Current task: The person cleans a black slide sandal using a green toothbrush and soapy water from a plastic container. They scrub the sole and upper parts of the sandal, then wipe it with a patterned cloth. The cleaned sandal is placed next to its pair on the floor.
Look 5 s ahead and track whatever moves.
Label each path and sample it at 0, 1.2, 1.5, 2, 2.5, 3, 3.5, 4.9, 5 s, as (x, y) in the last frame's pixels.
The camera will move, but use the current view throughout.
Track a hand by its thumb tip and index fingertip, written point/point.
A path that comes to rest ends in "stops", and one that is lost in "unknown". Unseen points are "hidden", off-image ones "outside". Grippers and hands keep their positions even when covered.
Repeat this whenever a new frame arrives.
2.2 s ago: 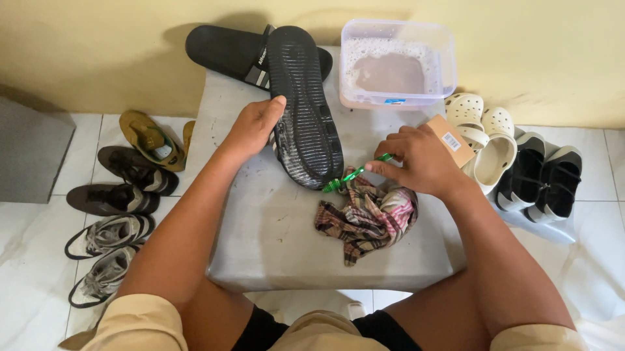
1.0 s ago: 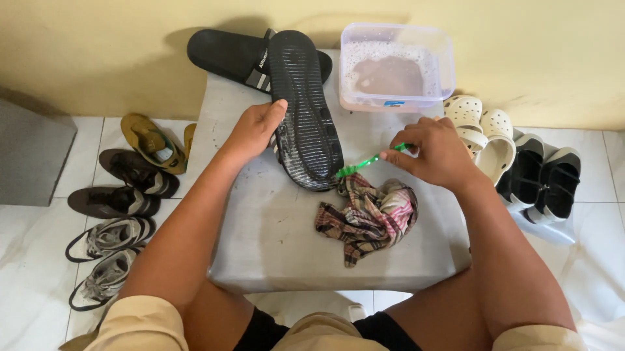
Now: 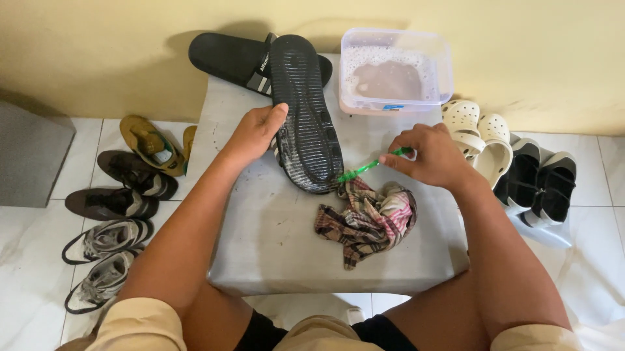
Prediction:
green toothbrush: (374, 164) (365, 154) (363, 159) (356, 172) (344, 158) (350, 163) (348, 166) (358, 163) (360, 147)
right hand: (385, 161)/(395, 161) (374, 151)/(382, 152) (372, 155)/(379, 156) (365, 170)/(373, 166) (351, 152)/(362, 156) (356, 157)/(367, 159) (355, 162)/(364, 160) (367, 161)/(372, 159) (372, 146)/(376, 147)

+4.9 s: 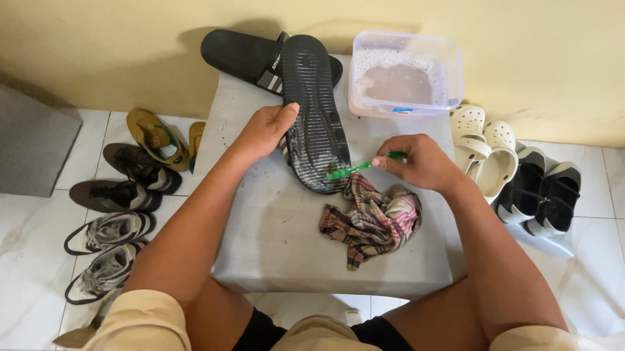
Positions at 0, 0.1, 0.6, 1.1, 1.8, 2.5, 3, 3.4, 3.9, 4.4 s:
green toothbrush: (366, 165) (369, 149) (367, 164) (378, 161) (383, 149) (385, 159) (380, 144) (377, 151) (379, 134) (375, 139)
left hand: (294, 104)/(292, 133) (295, 105)/(291, 134) (296, 106)/(291, 135) (297, 105)/(291, 135) (295, 109)/(290, 137) (295, 107)/(291, 137) (296, 108)/(290, 137) (295, 108)/(301, 122) (296, 109)/(301, 119) (290, 114)/(290, 138)
right hand: (375, 163)/(380, 162) (381, 149)/(384, 150) (376, 162)/(381, 160) (390, 161)/(392, 159) (396, 149)/(396, 150) (395, 158)/(397, 161) (392, 142)/(394, 147) (387, 150)/(390, 156) (392, 134)/(394, 136) (387, 138)/(389, 141)

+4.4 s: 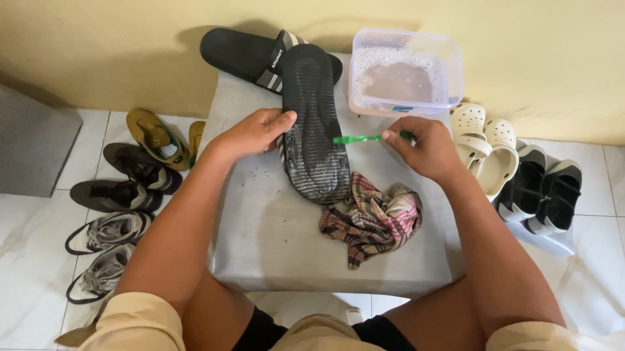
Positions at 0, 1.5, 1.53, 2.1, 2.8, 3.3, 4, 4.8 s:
black slide sandal: (313, 125) (311, 144) (311, 144) (311, 152) stops
green toothbrush: (374, 137) (366, 157) (366, 147) (359, 169) (431, 97) (419, 99) (381, 138) (340, 169)
left hand: (289, 113)/(289, 136) (294, 126)/(293, 146) (294, 126)/(293, 146) (297, 129)/(294, 150) (297, 131)/(289, 153) (298, 132)/(289, 153) (296, 128)/(294, 148) (297, 126)/(291, 149)
right hand: (386, 136)/(388, 139) (374, 154)/(379, 156) (376, 150)/(380, 151) (365, 164)/(372, 165) (452, 102)/(444, 97) (439, 96)/(441, 94) (397, 136)/(398, 138) (350, 165)/(353, 168)

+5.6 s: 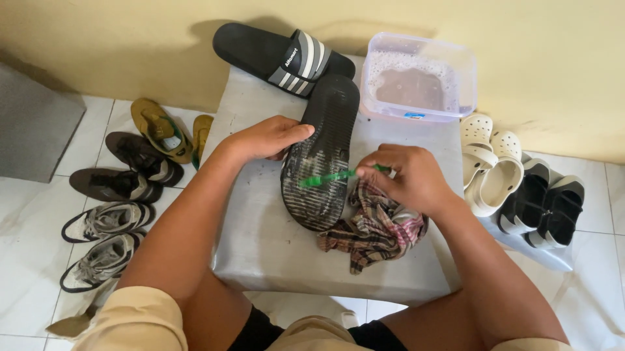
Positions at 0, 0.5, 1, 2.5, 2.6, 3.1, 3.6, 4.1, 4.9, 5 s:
green toothbrush: (345, 175) (354, 180) (359, 164) (341, 191) (343, 175) (348, 159) (367, 140) (360, 160) (370, 154) (369, 168)
right hand: (357, 166)/(362, 172) (363, 176)/(367, 177) (372, 163)/(374, 164) (352, 183)/(358, 185) (355, 173)/(359, 173) (364, 157)/(364, 156) (382, 141)/(383, 142) (372, 158)/(374, 160) (385, 154)/(386, 151) (380, 165)/(381, 163)

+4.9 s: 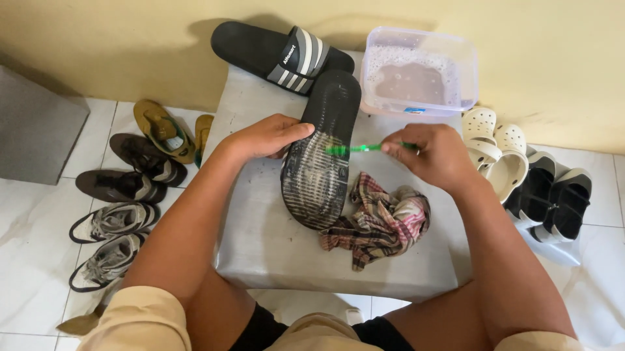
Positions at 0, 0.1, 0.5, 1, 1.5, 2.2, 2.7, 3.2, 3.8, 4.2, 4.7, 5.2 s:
black slide sandal: (320, 149) (321, 150) (320, 150) (321, 151) (319, 150) (317, 155) (316, 157) stops
green toothbrush: (370, 148) (369, 162) (379, 143) (383, 161) (385, 157) (384, 137) (383, 153) (390, 137) (377, 150) (384, 129) (368, 149) (374, 128)
left hand: (309, 126)/(304, 147) (309, 127)/(307, 147) (308, 127)/(305, 146) (310, 127)/(304, 149) (310, 128)/(301, 149) (307, 128)/(306, 148) (309, 131)/(303, 149) (310, 132)/(304, 149) (308, 133)/(298, 153) (309, 133)/(294, 152) (305, 117)/(288, 146) (305, 122)/(290, 151)
right hand: (385, 148)/(386, 145) (380, 159)/(381, 157) (393, 146)/(394, 143) (397, 163)/(396, 160) (397, 158)/(398, 156) (398, 141)/(396, 138) (397, 155)/(394, 155) (403, 140)/(401, 138) (393, 151)/(389, 151) (400, 133)/(397, 133) (384, 151)/(381, 149) (393, 133)/(387, 134)

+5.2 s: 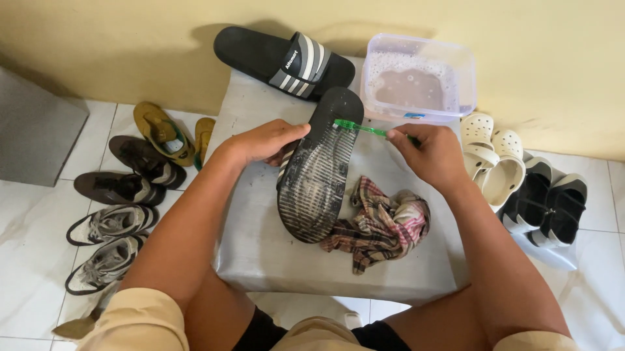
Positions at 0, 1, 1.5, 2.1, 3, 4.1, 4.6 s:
green toothbrush: (377, 132) (367, 131) (353, 142) (337, 170) (438, 109) (336, 163) (351, 146)
right hand: (395, 137)/(390, 137) (386, 135)/(381, 138) (370, 144)/(367, 146) (356, 167)/(354, 166) (461, 109)/(451, 106) (353, 159)/(348, 157) (367, 147)/(362, 144)

